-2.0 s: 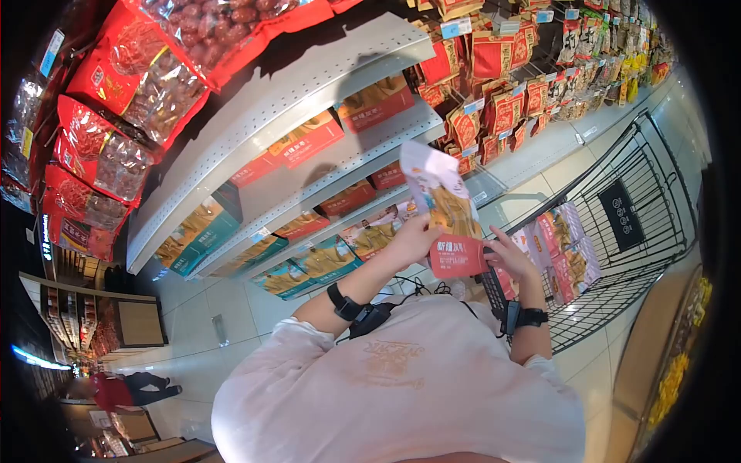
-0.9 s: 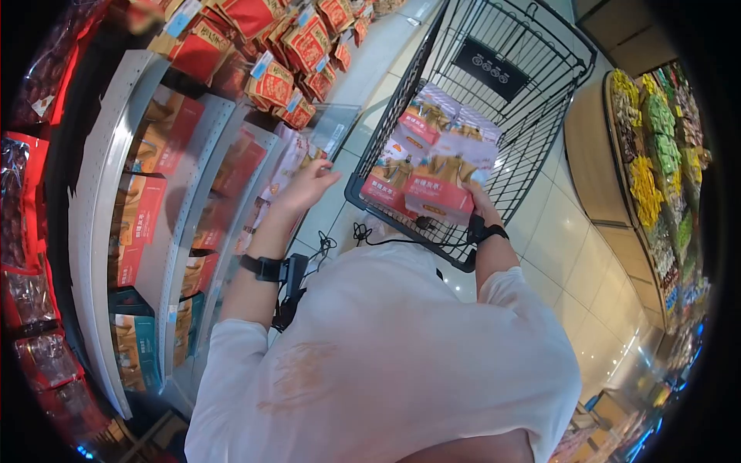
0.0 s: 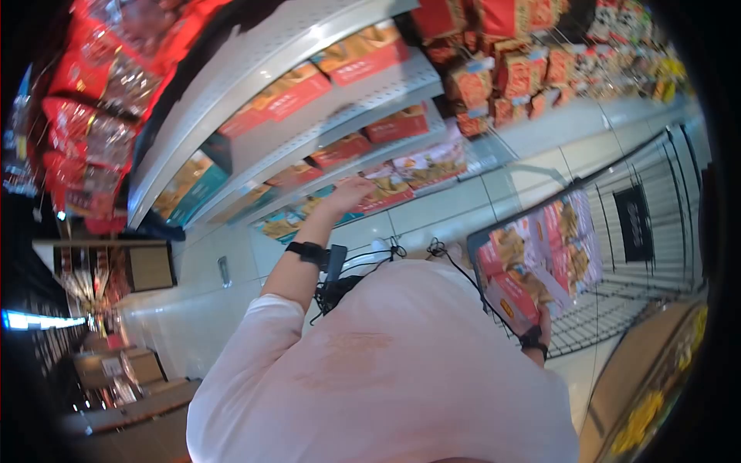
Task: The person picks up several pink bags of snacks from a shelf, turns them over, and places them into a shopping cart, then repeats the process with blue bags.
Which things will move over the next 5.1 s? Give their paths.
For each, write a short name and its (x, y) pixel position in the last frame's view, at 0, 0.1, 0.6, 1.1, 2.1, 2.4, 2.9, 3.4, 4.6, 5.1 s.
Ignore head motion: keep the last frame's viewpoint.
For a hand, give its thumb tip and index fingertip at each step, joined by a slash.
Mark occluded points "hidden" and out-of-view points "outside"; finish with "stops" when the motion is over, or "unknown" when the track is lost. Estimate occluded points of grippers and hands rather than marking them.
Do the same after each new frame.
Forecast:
pink jujube snack bag: (361, 53) (361, 53) (361, 53) (361, 53) (363, 51) (367, 63) (366, 137) (448, 158) (529, 257) (525, 249)
left hand: (374, 187)/(374, 190) (371, 186)/(370, 187) (341, 132)/(340, 131) (318, 71)/(315, 71) (339, 63)/(321, 72) (339, 75)/(340, 86) (343, 144)/(350, 150) (400, 147)/(410, 149) (498, 264)/(500, 255) (486, 261)/(484, 248)
right hand: (540, 304)/(527, 299) (541, 304)/(528, 301) (535, 287)/(522, 287) (539, 316)/(537, 313) (547, 253)/(549, 251) (474, 209)/(476, 208) (440, 163)/(456, 149) (469, 210)/(477, 192) (533, 279)/(528, 274) (526, 266)/(522, 261)

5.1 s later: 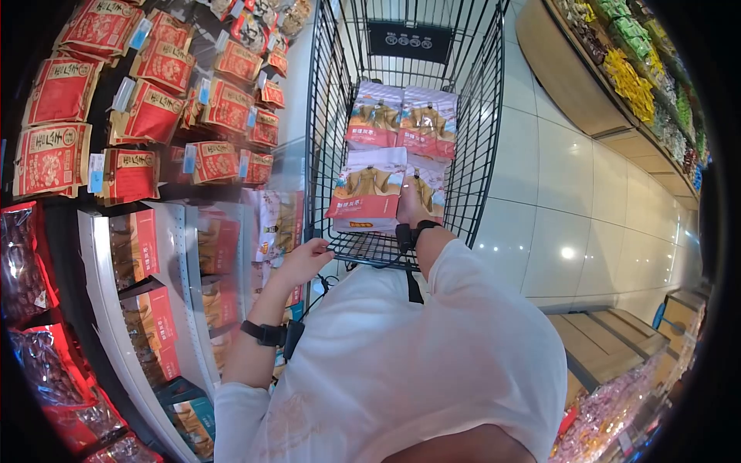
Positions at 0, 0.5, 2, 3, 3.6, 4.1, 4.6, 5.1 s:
pink jujube snack bag: (370, 185) (362, 185) (351, 181) (368, 134) (369, 118) stops
pink jujube snack bag: (153, 321) (153, 321) (153, 321) (153, 321) (153, 321) (153, 321) (165, 323) (166, 340)
left hand: (332, 254)/(327, 245) (330, 265)/(324, 250) (333, 265)/(323, 253) (332, 267)/(324, 253) (313, 255)/(309, 240) (158, 312)/(158, 312) (157, 336)/(160, 335) (166, 356)/(170, 354)
right hand: (387, 191)/(382, 192) (392, 198)/(384, 198) (363, 192)/(362, 197) (375, 137)/(373, 141) (376, 157)/(371, 163) (273, 218)/(269, 216) (208, 289)/(208, 286) (215, 296)/(216, 295)

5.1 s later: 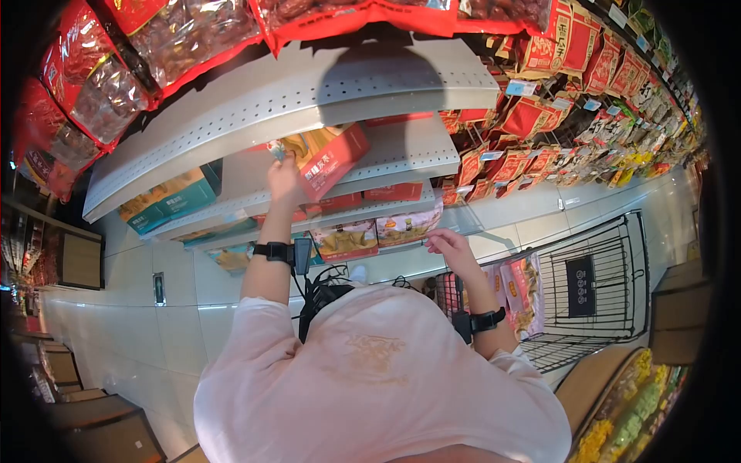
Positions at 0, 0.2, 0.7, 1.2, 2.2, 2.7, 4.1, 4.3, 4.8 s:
pink jujube snack bag: (318, 156) (318, 178) (385, 286) (359, 312) (324, 237) (326, 160) (320, 151) (317, 149) (324, 136)
pink jujube snack bag: (247, 141) (247, 141) (247, 141) (247, 141) (247, 141) (247, 141) hidden hidden (230, 180)
left hand: (291, 154)/(295, 161) (296, 191)/(300, 191) (360, 312)/(363, 311) (318, 328)/(316, 313) (258, 313)/(255, 301) (278, 197)/(280, 199) unknown
right hand: (434, 238)/(428, 235) (432, 244)/(427, 239) (414, 287)/(402, 288) (395, 340)/(398, 323) (350, 252)/(359, 237) (350, 144)/(355, 133) (351, 121)/(356, 112) (349, 124)/(353, 116) (280, 175)/(282, 158)

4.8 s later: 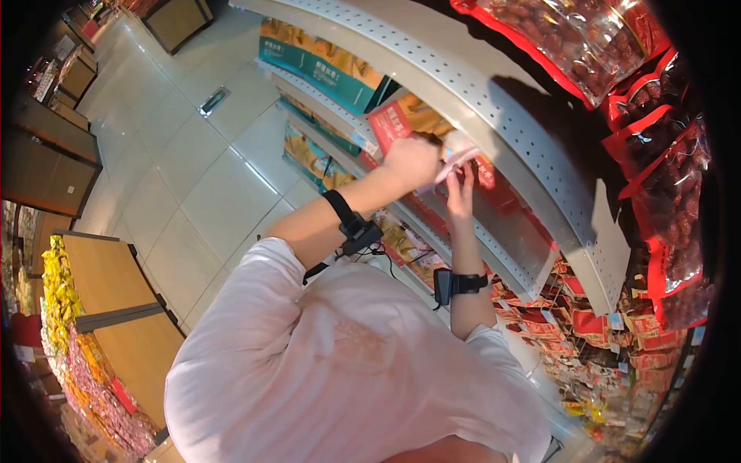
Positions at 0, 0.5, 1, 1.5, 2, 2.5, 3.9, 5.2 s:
pink jujube snack bag: (417, 130) (401, 197) (392, 313) (428, 395) (434, 395) (434, 411) stops
left hand: (439, 166)/(425, 163) (388, 266)/(382, 260) (336, 303)/(353, 286) (407, 404)/(425, 393) (441, 396)/(454, 383) (441, 387)/(448, 376) (424, 410)/(423, 407) (390, 155)/(392, 147)
right hand: (452, 174)/(463, 161) (411, 240)/(409, 232) (375, 367)/(384, 352) (393, 431)/(408, 425) (426, 414)/(425, 409) (430, 426)/(427, 420) (430, 434)/(427, 430) (404, 248)/(400, 247)

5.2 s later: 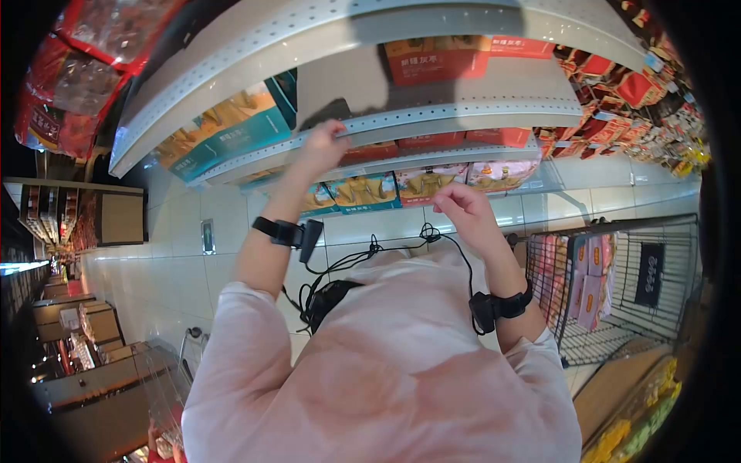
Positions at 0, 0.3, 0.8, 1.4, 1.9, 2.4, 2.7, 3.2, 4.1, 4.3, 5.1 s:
pink jujube snack bag: hidden (341, 34) (310, 36) (313, 54) (357, 78) (330, 99) (361, 120) (407, 203) (627, 274) (654, 302) (591, 278)
left hand: (346, 138)/(341, 130) (333, 57)/(319, 55) (361, 22)/(349, 18) (357, 35)/(353, 32) (348, 87)/(342, 89) (337, 150)/(330, 149) (320, 161)/(300, 151) (352, 204)/(369, 193) (556, 278)/(565, 229) (630, 302)/(643, 264) (629, 340)/(629, 337)
right hand: (438, 200)/(435, 203) (438, 188)/(437, 190) (445, 236)/(443, 238) (438, 201)/(436, 205) (360, 93)/(372, 70) (336, 114)/(352, 98) (361, 153)/(373, 142) (449, 251)/(450, 225) (600, 363)/(632, 320) (628, 346)/(636, 325) (585, 292)/(585, 288)

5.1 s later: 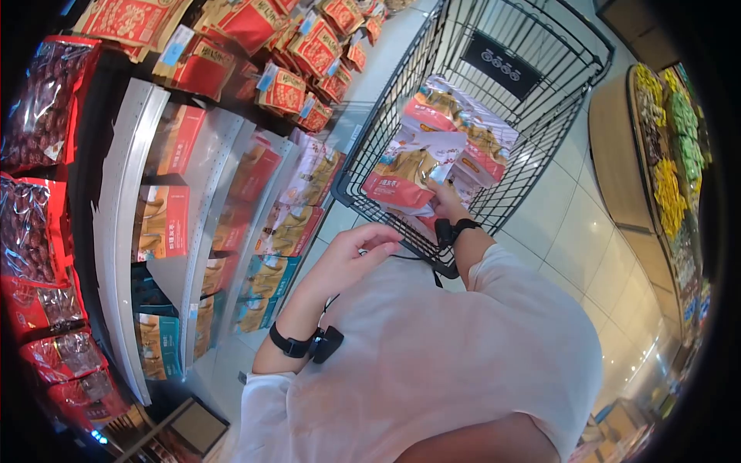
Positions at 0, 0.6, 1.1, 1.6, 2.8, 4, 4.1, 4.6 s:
pink jujube snack bag: (415, 169) (406, 168) (404, 176) (404, 192) hidden hidden hidden hidden
pink jujube snack bag: hidden hidden hidden hidden hidden (163, 275) (165, 277) (161, 299)
left hand: (391, 250)/(398, 241) (348, 268)/(352, 259) (331, 287)/(334, 280) (289, 360)/(294, 348) (174, 367)/(172, 365) (192, 377)/(192, 372) (192, 369)/(193, 365) (163, 304)/(168, 296)
right hand: (428, 182)/(428, 177) (418, 178)/(423, 179) (415, 182)/(413, 188) (424, 190)/(431, 185) (129, 240)/(130, 235) (150, 263)/(156, 255) (152, 264)/(159, 258) (150, 284)/(141, 281)

